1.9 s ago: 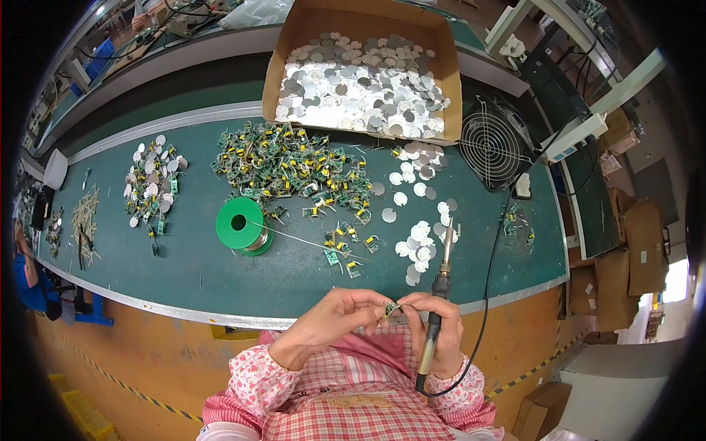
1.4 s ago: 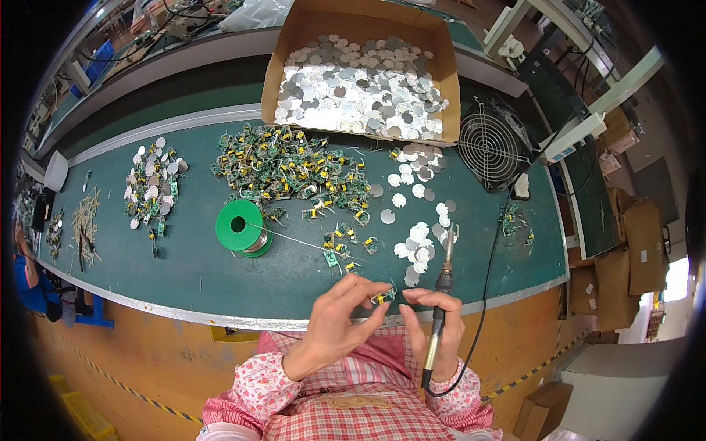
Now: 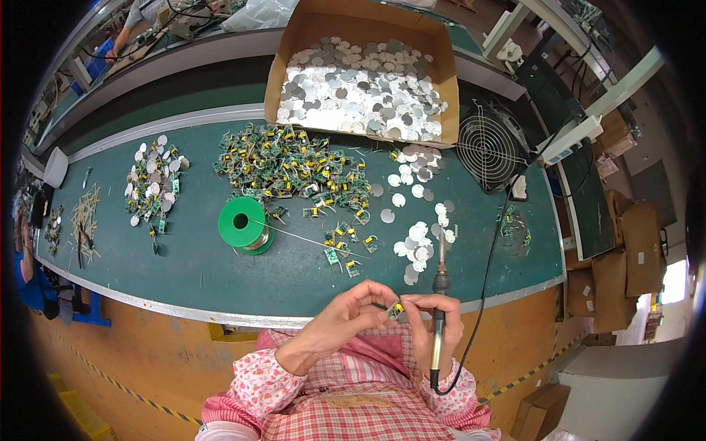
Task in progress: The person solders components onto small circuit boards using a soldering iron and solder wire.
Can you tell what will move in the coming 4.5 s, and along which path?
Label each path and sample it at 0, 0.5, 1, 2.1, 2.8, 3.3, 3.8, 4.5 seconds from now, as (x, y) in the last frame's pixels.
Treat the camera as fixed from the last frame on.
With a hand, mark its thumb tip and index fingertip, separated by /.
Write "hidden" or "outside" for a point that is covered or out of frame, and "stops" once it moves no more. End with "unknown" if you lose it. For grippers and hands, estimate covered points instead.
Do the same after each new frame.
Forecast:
soldering iron: (440, 289) (430, 298) (444, 289) (427, 245) (434, 274) (431, 274) (427, 271) (440, 309)
small green circuit board: (395, 310) (389, 318) (393, 310) (355, 296) (369, 299) (368, 299) (366, 297) (353, 280)
white round LED disc: hidden hidden hidden (395, 263) (397, 293) (396, 293) (393, 293) (382, 270)
left hand: (385, 311)/(393, 298) (384, 311)/(386, 301) (385, 311)/(390, 300) (370, 293)/(368, 289) (385, 295)/(383, 287) (383, 295)/(385, 286) (382, 293)/(383, 288) (371, 267)/(374, 268)
right hand: (406, 304)/(422, 300) (392, 315)/(408, 308) (412, 303)/(431, 294) (400, 267)/(410, 256) (400, 295)/(415, 286) (398, 294)/(414, 283) (396, 292)/(410, 281) (430, 319)/(440, 303)

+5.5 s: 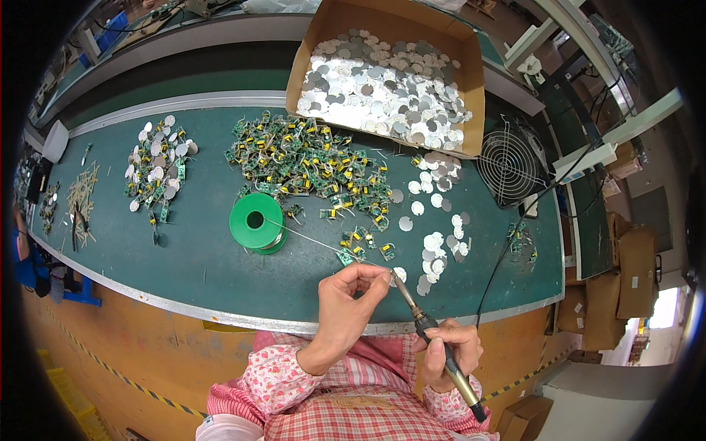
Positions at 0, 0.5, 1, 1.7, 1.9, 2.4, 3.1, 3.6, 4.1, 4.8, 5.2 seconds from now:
soldering iron: (428, 329) (441, 287) (434, 286) (430, 286) (430, 285) (426, 284) (453, 324) (437, 323) (433, 323) (456, 303) (445, 300)
small green circuit board: hidden (367, 293) (375, 306) (372, 307) (372, 305) (371, 303) (360, 277) (359, 275) (357, 276) (181, 252) (163, 228)
white round LED disc: hidden (398, 285) (405, 301) (403, 302) (403, 300) (401, 299) (391, 264) (391, 261) (389, 262) (193, 226) (179, 206)
right hand: (433, 338)/(436, 328) (423, 304)/(438, 292) (419, 301)/(432, 289) (415, 303)/(426, 291) (415, 303)/(425, 290) (412, 302)/(420, 289) (463, 328)/(464, 316) (440, 328)/(443, 317) (433, 327)/(438, 318) (465, 301)/(463, 293) (443, 302)/(438, 288)

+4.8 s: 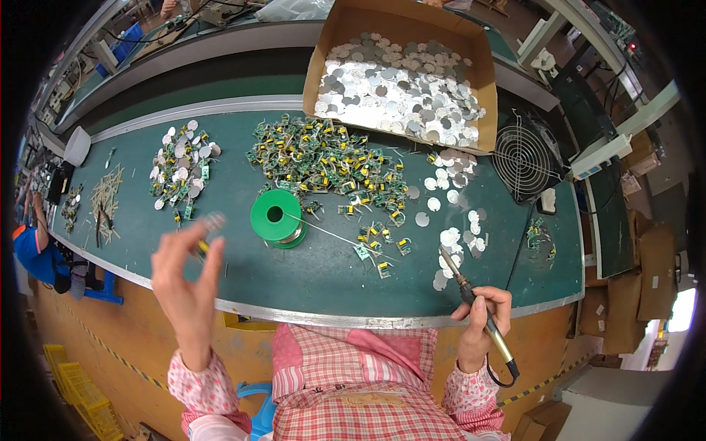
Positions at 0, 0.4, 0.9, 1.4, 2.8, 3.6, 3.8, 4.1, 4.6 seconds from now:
soldering iron: (470, 298) (458, 294) (416, 276) (416, 284) (457, 232) (446, 267) (450, 277) (450, 284) (465, 291)
small green circuit board: (202, 247) (186, 224) stops
white round LED disc: (214, 223) (200, 204) stops
small green circuit board: (384, 269) (384, 269) (385, 290) (384, 290) (379, 290) (373, 293) (375, 296) (379, 298) (400, 306)
white round LED disc: hidden hidden hidden hidden (442, 239) (428, 276) (429, 282) (432, 294) (428, 300)
left hand: (220, 252)/(214, 237) (376, 288)/(375, 272) (381, 300)/(382, 279) (383, 304)/(369, 269) (393, 292)/(396, 284) (391, 292)/(391, 289) (391, 297)/(388, 295) (397, 296)/(393, 293) (415, 301)/(413, 295)
right hand: (478, 296)/(478, 288) (457, 296)/(452, 282) (400, 288)/(403, 280) (399, 295)/(402, 289) (445, 243)/(447, 234) (427, 281)/(432, 272) (432, 285)/(437, 276) (434, 298)/(438, 284) (428, 301)/(449, 292)

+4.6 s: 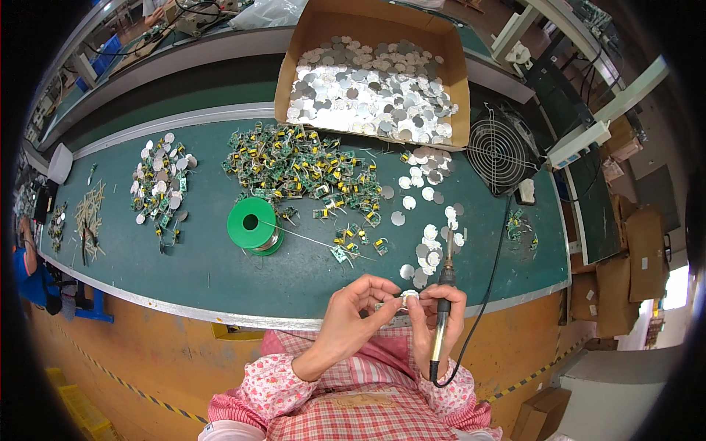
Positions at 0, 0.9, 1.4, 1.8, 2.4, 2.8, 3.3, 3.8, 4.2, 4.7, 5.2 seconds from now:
soldering iron: (446, 287) (440, 283) (437, 316) (426, 314) (445, 301) (422, 264) (423, 269) (422, 270) (443, 287) (426, 314) (414, 318)
small green circuit board: (381, 305) (371, 302) (352, 275) (350, 274) (348, 280) (377, 304) (369, 302) (369, 300) (356, 281) (350, 272) (348, 274)
white round LED disc: (409, 298) (403, 296) (385, 265) (386, 264) (384, 269) (396, 287) (401, 293) (399, 293) (386, 269) (379, 253) (377, 256)
left hand: (396, 299)/(394, 293) (389, 295)/(392, 293) (373, 268)/(376, 265) (373, 267)/(374, 264) (371, 272)/(374, 269) (390, 300)/(389, 296) (389, 302)/(385, 299) (386, 302)/(384, 298) (376, 281)/(378, 278) (372, 263)/(373, 261) (370, 266)/(371, 264)
right hand: (409, 298)/(429, 289) (406, 295)/(424, 286) (439, 314)/(447, 305) (429, 312)/(434, 304) (440, 302)/(444, 290) (403, 287)/(418, 269) (406, 291)/(416, 277) (404, 293)/(415, 278) (429, 297)/(437, 288) (429, 319)/(430, 305) (413, 323)/(415, 309)

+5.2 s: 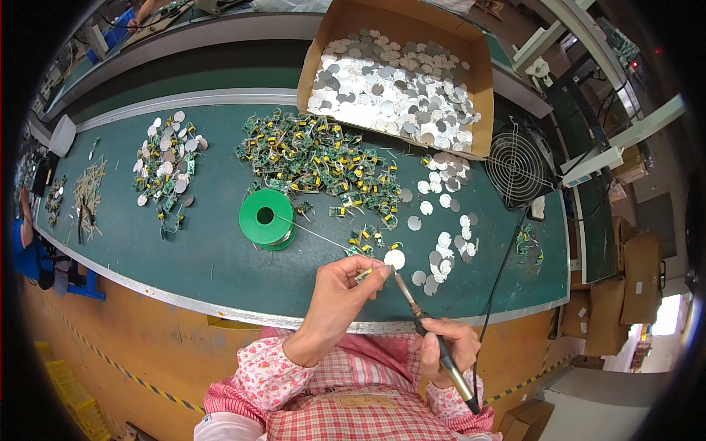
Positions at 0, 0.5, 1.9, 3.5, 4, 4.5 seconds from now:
soldering iron: (427, 326) (440, 274) (442, 280) (470, 320) (440, 269) (445, 273)
small green circuit board: (363, 276) (379, 300) (381, 308) (326, 312) hidden hidden
white round LED disc: (394, 260) (410, 292) (413, 299) (361, 297) hidden hidden
left hand: (386, 270)/(387, 267) (396, 301)/(395, 294) (399, 309)/(399, 301) (349, 304)/(351, 299) (225, 249)/(219, 236) (350, 276)/(355, 265)
right hand: (425, 331)/(429, 317) (418, 294)/(432, 280) (419, 300)/(433, 288) (475, 329)/(471, 313) (420, 281)/(427, 271) (419, 288)/(428, 278)

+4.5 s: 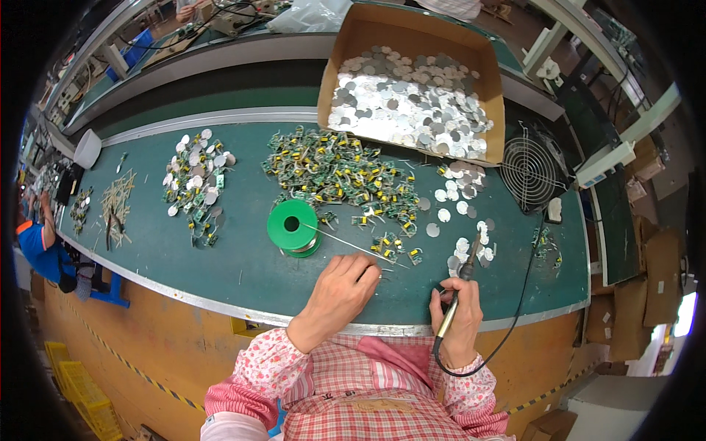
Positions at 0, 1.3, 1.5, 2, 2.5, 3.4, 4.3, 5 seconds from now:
soldering iron: (463, 278) (469, 290) (468, 291) (476, 306) (456, 325) (470, 324) (450, 321) (453, 270)
small green circuit board: hidden (406, 310) (404, 310) (391, 291) (384, 278) (380, 281) (380, 277) (394, 295)
white round LED disc: (440, 290) (437, 309) (435, 309) (423, 287) (420, 271) (415, 275) (416, 269) (425, 285)
left hand: (372, 283)/(376, 271) (421, 309)/(423, 303) (419, 310)/(423, 304) (412, 291)/(413, 287) (407, 274)/(408, 272) (404, 279)/(406, 276) (402, 272)/(404, 270) (411, 288)/(413, 285)
right hand: (438, 293)/(447, 283) (438, 307)/(452, 301) (438, 307)/(451, 300) (464, 311)/(474, 296) (457, 326)/(460, 315) (469, 322)/(469, 309) (451, 323)/(449, 309) (431, 288)/(448, 271)

